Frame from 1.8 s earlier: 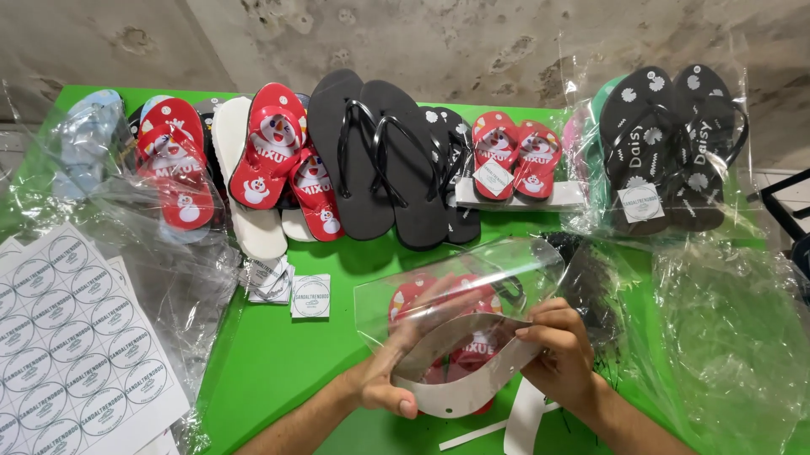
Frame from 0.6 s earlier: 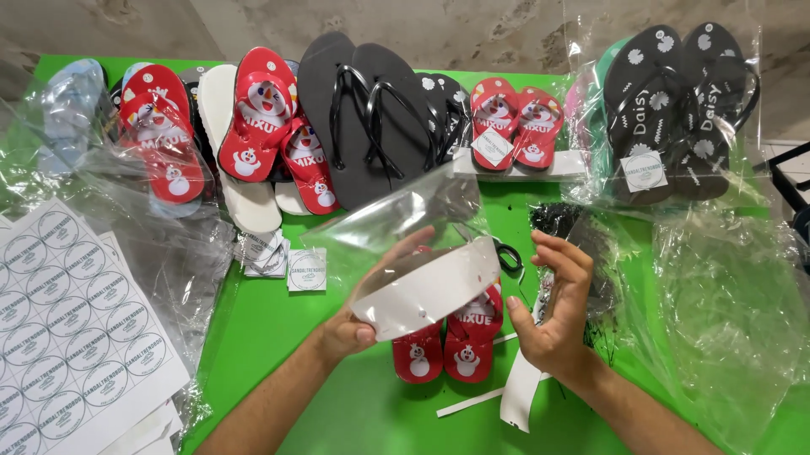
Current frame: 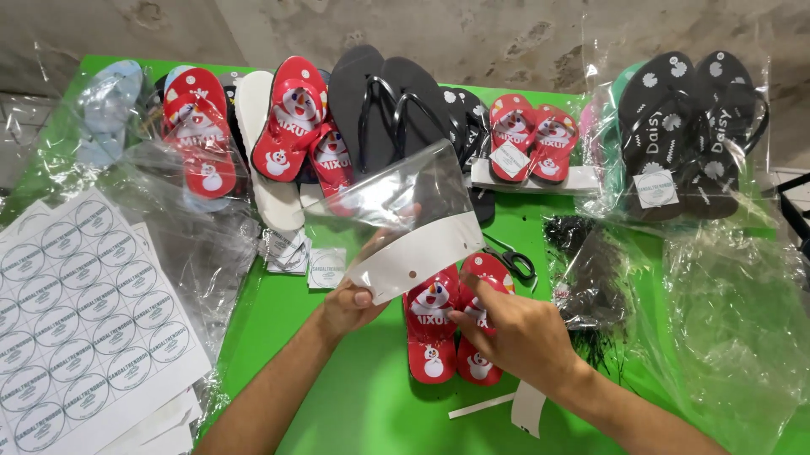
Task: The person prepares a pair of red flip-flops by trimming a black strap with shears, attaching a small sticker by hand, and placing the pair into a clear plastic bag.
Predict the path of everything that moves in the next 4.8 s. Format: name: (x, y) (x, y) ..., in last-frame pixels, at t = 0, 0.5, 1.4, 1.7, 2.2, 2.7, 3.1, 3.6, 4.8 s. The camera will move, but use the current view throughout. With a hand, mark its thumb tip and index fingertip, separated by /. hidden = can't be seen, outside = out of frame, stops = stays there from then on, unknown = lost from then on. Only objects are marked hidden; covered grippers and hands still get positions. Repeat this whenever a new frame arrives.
clear plastic bag with white header: (405, 221) (386, 216) (385, 213) (393, 224) (409, 235) (439, 250) (442, 244) (443, 247) (420, 234)
pair of red Mixue flip-flops: (458, 318) (458, 327) (479, 342) (462, 354) (473, 324) (476, 300) (481, 286) (507, 274) (468, 269)
left hand: (372, 298)/(409, 233) (378, 293)/(400, 203) (387, 300)/(392, 194) (397, 312)/(400, 206) (423, 326)/(424, 217) (448, 354)/(454, 237) (445, 339)/(449, 236) (449, 340)/(458, 243) (431, 318)/(428, 233)
right hand: (453, 319)/(464, 276) (469, 321)/(455, 306) (491, 329)/(491, 313) (477, 338)/(472, 326) (489, 314)/(486, 295) (481, 318)/(480, 310) (499, 314)/(501, 301) (518, 280)/(520, 267) (454, 368)/(462, 308)

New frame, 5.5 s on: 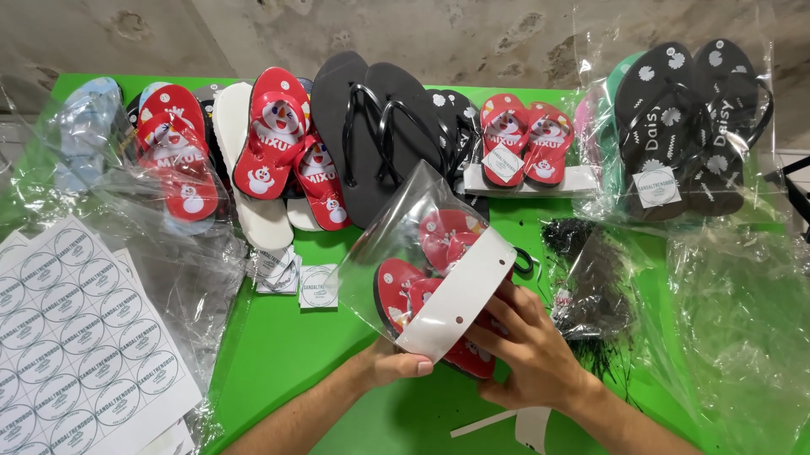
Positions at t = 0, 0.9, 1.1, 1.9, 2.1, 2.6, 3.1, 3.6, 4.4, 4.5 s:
clear plastic bag with white header: (424, 259) (440, 272) (446, 277) (465, 306) (466, 303) (456, 264) (460, 263) (471, 259) (458, 246) (459, 241)
pair of red Mixue flip-flops: (445, 288) (449, 285) (452, 287) (461, 306) (468, 304) (473, 294) (473, 293) (483, 287) (462, 281) (464, 278)
left hand: (434, 366)/(459, 326) (440, 353)/(453, 354) (447, 368)/(455, 365) (439, 399)/(456, 385) (439, 409)/(440, 406) (453, 373)/(489, 356) (453, 362)/(482, 345) (452, 357)/(503, 327) (407, 330)/(419, 332) (404, 329)/(400, 331)
right hand: (478, 377)/(463, 327) (472, 361)/(475, 321) (467, 365)/(476, 330) (454, 390)/(445, 346) (451, 386)/(444, 342) (464, 351)/(450, 322) (474, 351)/(448, 315) (478, 342)/(455, 303) (492, 356)/(527, 293) (489, 361)/(516, 258)

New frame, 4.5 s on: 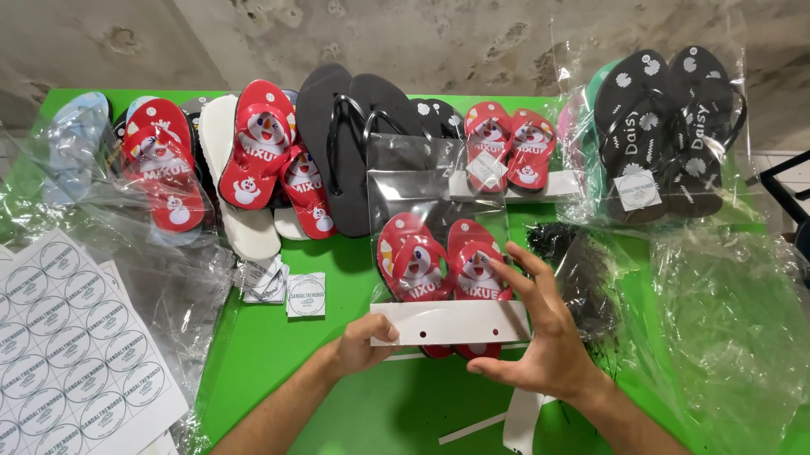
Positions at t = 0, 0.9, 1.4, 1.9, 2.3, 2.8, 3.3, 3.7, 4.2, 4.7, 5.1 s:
clear plastic bag with white header: (443, 246) (448, 250) (450, 253) (446, 250) (449, 251) (452, 256) (456, 258) (463, 273) (470, 278) (468, 276) (465, 271)
pair of red Mixue flip-flops: (449, 283) (452, 268) (456, 256) (453, 253) (452, 253) (452, 253) (454, 254) (454, 249) (462, 245) stops
left hand: (390, 336)/(386, 338) (436, 340)/(456, 315) (434, 333)/(453, 315) (446, 348)/(463, 330) (451, 343)/(457, 320) (448, 346)/(461, 322) (453, 356)/(465, 337) (455, 371)/(462, 338) (456, 395)/(463, 330) (407, 377)/(462, 308) (407, 364)/(454, 310)
right hand: (470, 365)/(495, 262) (487, 334)/(507, 286) (513, 330)/(515, 311) (492, 371)/(482, 364) (461, 381)/(455, 348) (463, 378)/(447, 335) (464, 373)/(463, 357) (459, 367)/(449, 322) (470, 357)/(457, 317) (455, 364)/(454, 318) (457, 365)/(453, 317)

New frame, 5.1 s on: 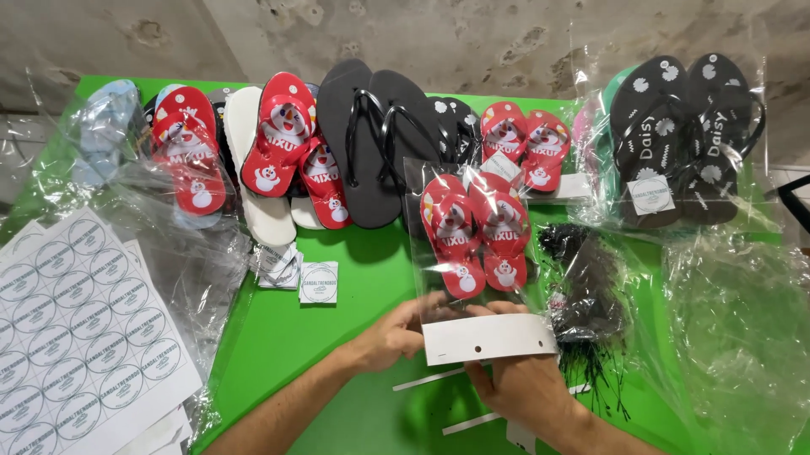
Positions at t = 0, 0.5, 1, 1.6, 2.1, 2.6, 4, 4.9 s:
small square logo sticker: (319, 282) (319, 282) (320, 282) (322, 283) (321, 280) (403, 299) hidden (469, 290)
left hand: (419, 352)/(467, 302) (416, 280)/(409, 240) (345, 286)/(349, 264) (334, 267)/(325, 255) (336, 255)/(324, 250) (396, 270)/(392, 267) (446, 329)/(443, 323) (454, 373)/(450, 367)
right hand: (467, 357)/(465, 309) (449, 397)/(448, 382) (444, 421)/(446, 414) (447, 418)/(448, 412) (445, 417)/(447, 407) (453, 397)/(457, 387) (482, 362)/(456, 350) (481, 346)/(466, 289)

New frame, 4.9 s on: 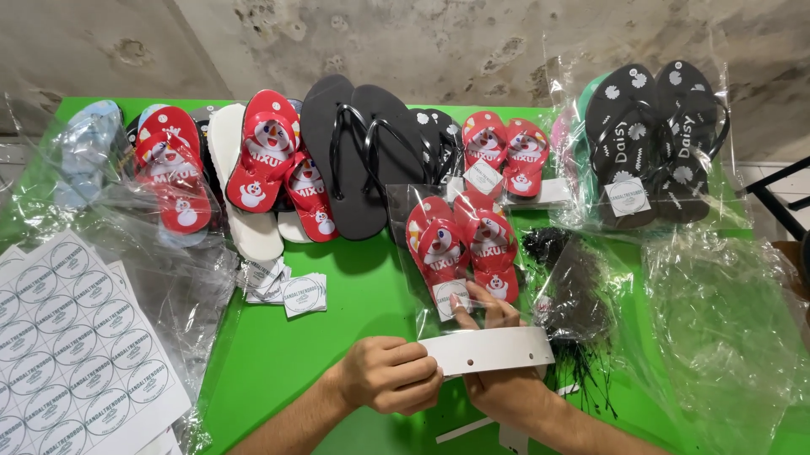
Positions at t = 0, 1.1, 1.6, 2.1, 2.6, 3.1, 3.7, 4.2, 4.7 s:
clear plastic bag with white header: (471, 281) (470, 285) (461, 295) (424, 271) (436, 291) stops
pair of red Mixue flip-flops: (463, 255) (463, 254) (455, 266) (421, 245) (439, 262) (447, 262) (441, 270) (442, 267) (444, 264)
small square logo sticker: (452, 298) (447, 291) (427, 305) (392, 284) (404, 288) (406, 289) (414, 302) stops
left hand: (439, 381)/(435, 376) (423, 303)/(405, 272) (426, 300)/(416, 284) (391, 280)/(385, 259) (398, 289)/(396, 265) (377, 301)/(401, 264) (391, 296)/(403, 268) (389, 290)/(387, 266) (391, 291)/(388, 282)
right hand: (467, 353)/(450, 297) (464, 362)/(445, 297) (445, 378)/(437, 314) (494, 406)/(473, 400) (491, 301)/(483, 273) (495, 300)/(494, 270) (486, 309)/(489, 274) (490, 303)/(493, 269) (495, 303)/(498, 272)

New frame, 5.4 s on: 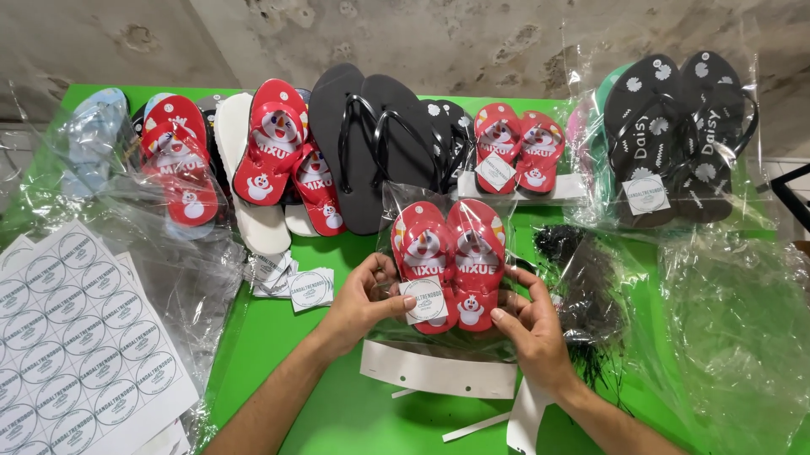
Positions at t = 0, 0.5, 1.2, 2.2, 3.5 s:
clear plastic bag with white header: (444, 291) (436, 311) (446, 310) (463, 306) (463, 268)
pair of red Mixue flip-flops: (448, 264) (445, 279) (450, 282) (469, 276) (462, 263)
small square logo sticker: (423, 300) (418, 302) (423, 321) (430, 316) (438, 311)
left hand: (415, 301)/(391, 281) (373, 304)/(376, 281) (424, 312)/(412, 274) (435, 322)/(420, 261) (417, 318)/(406, 272)
right hand: (497, 312)/(506, 272) (517, 308)/(518, 312) (486, 317)/(509, 268) (485, 323)/(495, 294) (517, 326)/(525, 293)

